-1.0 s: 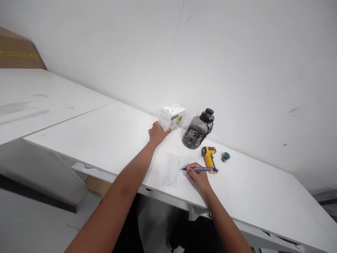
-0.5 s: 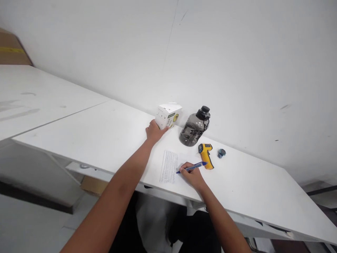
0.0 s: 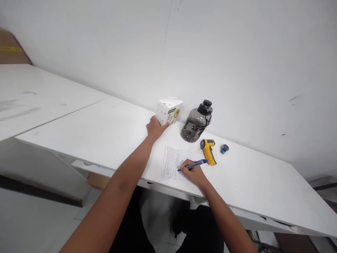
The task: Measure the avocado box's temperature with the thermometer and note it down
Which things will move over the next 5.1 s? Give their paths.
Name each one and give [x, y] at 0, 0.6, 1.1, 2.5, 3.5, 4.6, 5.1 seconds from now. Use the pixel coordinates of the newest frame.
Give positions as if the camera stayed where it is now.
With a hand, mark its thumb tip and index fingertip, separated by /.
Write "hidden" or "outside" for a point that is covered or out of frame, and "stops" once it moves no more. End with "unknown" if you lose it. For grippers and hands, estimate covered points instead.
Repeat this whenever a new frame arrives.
yellow infrared thermometer: [208, 150] [208, 150] [208, 150] [208, 150] [211, 146] stops
blue pen: [193, 165] [195, 165] [195, 165] [180, 153] stops
right hand: [180, 167]/[182, 170] [181, 167]/[183, 171] [181, 165]/[183, 170] [181, 147]/[177, 144] [200, 149]/[209, 146] [202, 148]/[216, 142] [203, 148]/[216, 141]

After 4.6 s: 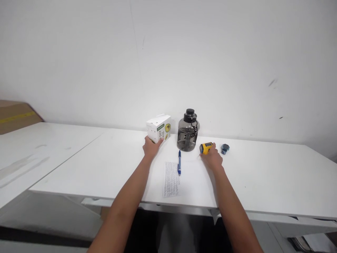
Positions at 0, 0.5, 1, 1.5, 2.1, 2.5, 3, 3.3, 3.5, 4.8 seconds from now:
right hand: [202, 154]/[214, 144] [202, 154]/[213, 143] [201, 154]/[212, 143] [201, 154]/[211, 143] [201, 153]/[208, 147] [201, 153]/[208, 147] [201, 153]/[205, 148] [201, 153]/[205, 146] stops

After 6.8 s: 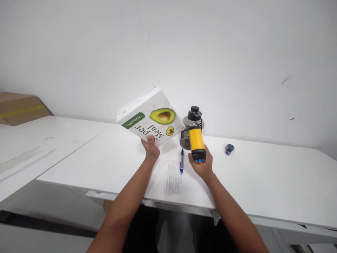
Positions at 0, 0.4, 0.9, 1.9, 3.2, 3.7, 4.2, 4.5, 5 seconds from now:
white avocado meal box: [151, 117] [171, 123] [173, 124] [176, 124] [178, 126] [175, 124] [160, 125] [161, 126] [162, 127]
yellow infrared thermometer: [197, 144] [192, 145] [191, 146] [192, 147] [193, 147] [192, 145] [203, 139] [206, 138] [213, 137]
left hand: [147, 135]/[142, 123] [164, 142]/[158, 128] [165, 144]/[157, 127] [166, 144]/[158, 126] [165, 145]/[157, 126] [165, 143]/[157, 128] [159, 132]/[151, 130] [160, 132]/[152, 130] [162, 132]/[154, 131]
right hand: [190, 154]/[196, 145] [185, 158]/[189, 150] [187, 157]/[190, 146] [190, 156]/[192, 145] [196, 153]/[195, 143] [192, 153]/[194, 143] [194, 144]/[203, 139] [196, 143]/[205, 140] [207, 140]/[217, 136]

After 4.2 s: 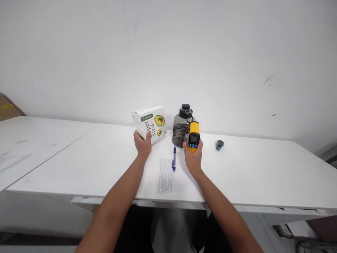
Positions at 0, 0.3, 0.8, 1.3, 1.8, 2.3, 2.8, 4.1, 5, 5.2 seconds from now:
white avocado meal box: [150, 124] [152, 125] [153, 126] [154, 126] [155, 135] stops
yellow infrared thermometer: [194, 136] [197, 136] [204, 134] [199, 143] [201, 148] stops
blue pen: [174, 159] [174, 159] [174, 159] [174, 159] [166, 163] [191, 173] [189, 171] [187, 172] stops
left hand: [149, 131]/[141, 129] [151, 131]/[142, 130] [153, 131]/[145, 130] [156, 134]/[145, 132] [155, 148]/[145, 142] [156, 150]/[141, 143] stops
right hand: [185, 142]/[194, 137] [187, 141]/[196, 138] [198, 138]/[207, 134] [196, 147]/[201, 143] [177, 159]/[171, 159] [179, 168]/[176, 167] [174, 172]/[178, 183] [174, 173]/[178, 183] [175, 172]/[183, 181] [174, 174]/[180, 183]

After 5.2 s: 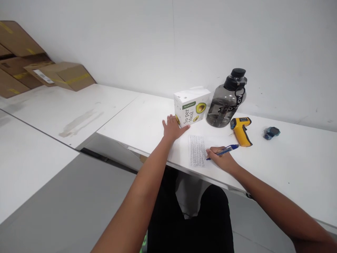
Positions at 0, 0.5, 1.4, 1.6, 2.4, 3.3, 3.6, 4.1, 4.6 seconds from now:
white avocado meal box: [192, 108] [192, 108] [192, 108] [192, 108] [193, 106] [199, 130] [208, 135] stops
yellow infrared thermometer: [241, 131] [241, 131] [241, 126] [240, 125] [256, 118] [215, 142] [217, 142] [217, 145] [219, 146]
right hand: [205, 149]/[210, 160] [211, 144]/[209, 139] [236, 130]/[247, 127] [232, 132]/[245, 127] [240, 128]/[262, 117] [214, 149]/[214, 140] [215, 151]/[214, 141] [216, 152]/[215, 144] [214, 152]/[215, 145]

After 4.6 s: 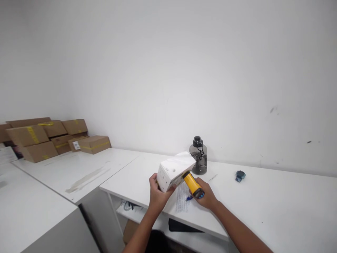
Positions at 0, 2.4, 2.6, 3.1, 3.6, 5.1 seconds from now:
white avocado meal box: [175, 171] [168, 163] [168, 163] [168, 163] [169, 162] hidden
yellow infrared thermometer: [193, 185] [208, 170] [208, 170] [215, 166] [214, 169] [216, 172]
left hand: [174, 185]/[158, 175] [172, 169]/[161, 168] stops
right hand: [191, 192]/[191, 185] [202, 174]/[208, 171] [202, 173]/[208, 169] [211, 175]/[217, 166] [212, 176]/[218, 170] [215, 178]/[218, 172]

